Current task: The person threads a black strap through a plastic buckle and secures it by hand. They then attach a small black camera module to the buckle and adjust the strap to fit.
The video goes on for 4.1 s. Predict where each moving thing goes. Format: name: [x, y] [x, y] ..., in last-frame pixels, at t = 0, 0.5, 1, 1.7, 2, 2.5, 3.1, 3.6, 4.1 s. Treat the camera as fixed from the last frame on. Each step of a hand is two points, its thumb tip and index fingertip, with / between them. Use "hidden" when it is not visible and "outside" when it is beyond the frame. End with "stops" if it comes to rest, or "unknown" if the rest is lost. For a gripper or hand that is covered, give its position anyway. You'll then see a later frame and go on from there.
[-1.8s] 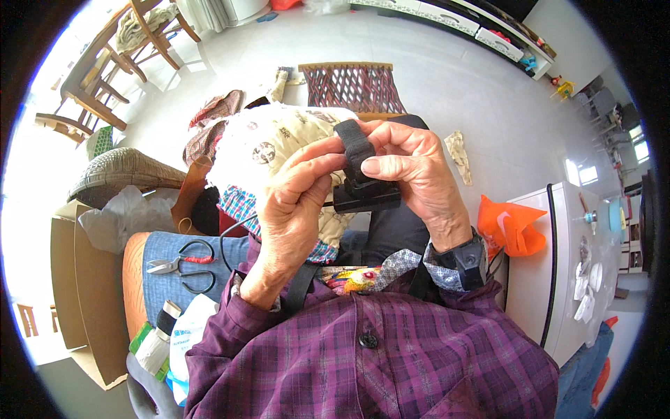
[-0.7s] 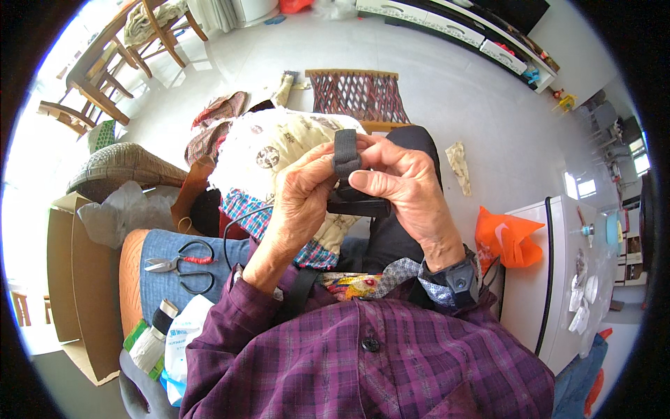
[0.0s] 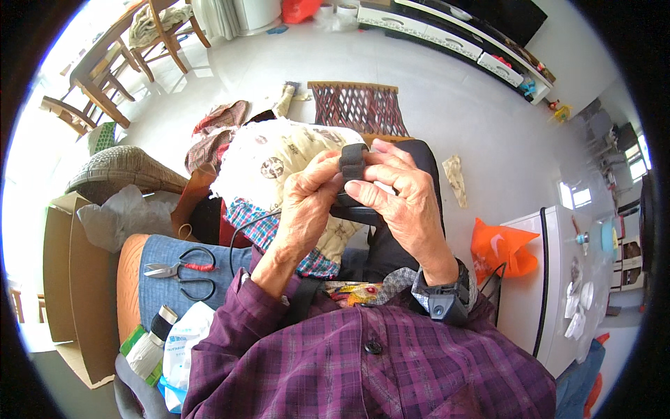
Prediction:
black camera module with wrist strap: [353, 207] [350, 191] [361, 180] [360, 171] [357, 166] [350, 170] [354, 164] [351, 163] [355, 170]
left hand: [346, 177]/[357, 165] [334, 169]/[343, 142] [327, 174]/[355, 146] [342, 148]/[365, 107] [343, 152]/[367, 121] [341, 136]/[354, 101] [345, 136]/[357, 101] [345, 118]/[357, 103] [353, 133]/[368, 100]
right hand: [351, 193]/[356, 179] [336, 208]/[349, 176] [361, 200]/[354, 169] [363, 189]/[355, 166] [358, 184]/[348, 158] [354, 188]/[342, 162] [355, 173]/[342, 150] [354, 172]/[339, 146] [359, 180]/[346, 157]

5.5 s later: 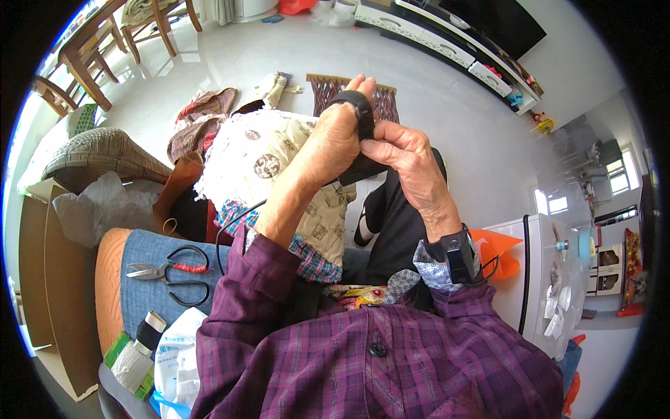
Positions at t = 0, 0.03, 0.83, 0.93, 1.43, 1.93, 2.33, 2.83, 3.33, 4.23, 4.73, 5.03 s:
black camera module with wrist strap: [362, 163] [362, 163] [370, 162] [369, 165] [369, 173] [368, 171] [373, 164] [372, 170] [362, 155] [359, 145] [369, 153] [372, 156]
left hand: [357, 120]/[370, 80] [356, 119]/[369, 80] [380, 136]/[355, 71] [386, 137]/[353, 75] [364, 110]/[359, 88] [373, 117]/[358, 100] [395, 131]/[365, 90] [383, 142]/[353, 84] [364, 107]/[324, 69] [349, 92]/[337, 77] [354, 97]/[322, 72] [359, 92]/[329, 78]
right hand: [370, 141]/[364, 145] [370, 139]/[364, 143] [362, 140]/[368, 145] [361, 143]/[370, 146] [360, 148]/[371, 139] [368, 151]/[368, 132] [372, 139]/[376, 130] [361, 145]/[378, 146] [388, 148]/[376, 134] [354, 151]/[359, 118] [354, 152]/[356, 132] [354, 160]/[358, 137]

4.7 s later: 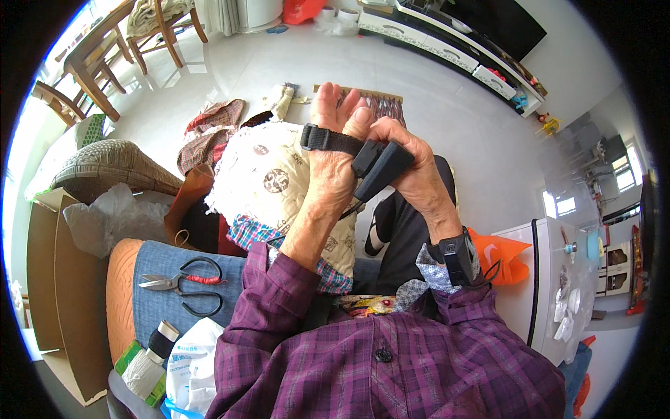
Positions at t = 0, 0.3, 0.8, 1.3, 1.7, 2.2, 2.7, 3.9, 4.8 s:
black camera module with wrist strap: [379, 167] [382, 170] [381, 175] [380, 180] [383, 182] [384, 186] [363, 210] [344, 204] [359, 213]
left hand: [363, 111]/[330, 86] [368, 107]/[338, 92] [374, 108]/[340, 92] [383, 109]/[339, 91] [392, 104]/[336, 91] [391, 105]/[342, 90] [362, 101]/[347, 89] [358, 96]/[367, 96] [366, 101]/[360, 95]
right hand: [364, 166]/[366, 146] [364, 173]/[368, 151] [373, 169]/[371, 155] [374, 179]/[370, 161] [380, 176]/[374, 164] [379, 182]/[375, 168] [363, 208]/[363, 189] [403, 158]/[346, 145] [384, 168]/[328, 165]

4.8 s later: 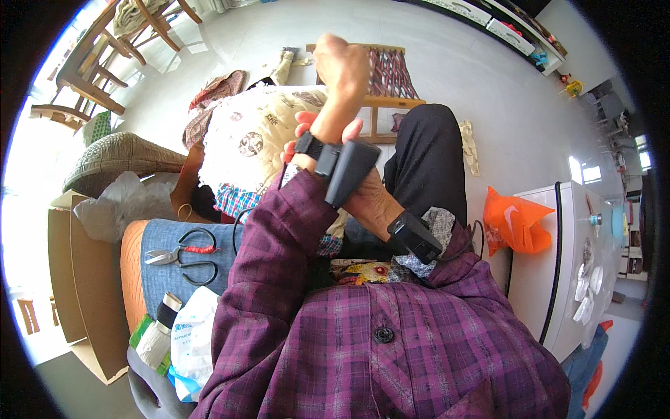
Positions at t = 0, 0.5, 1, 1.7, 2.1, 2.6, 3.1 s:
black camera module with wrist strap: [347, 170] [316, 159] [338, 164] [334, 164] [328, 166] [332, 171] [331, 171]
left hand: [347, 52]/[341, 46] [325, 60]/[331, 61] [322, 58]/[328, 63] [325, 62]/[330, 59] [313, 56]/[325, 50] [327, 50]/[321, 44] [348, 43]/[343, 35]
right hand: [362, 118]/[301, 121] [345, 129]/[308, 126] [332, 152]/[317, 128] [321, 158]/[309, 137] [325, 159]/[310, 141] [326, 156]/[312, 141] [334, 159]/[313, 143]

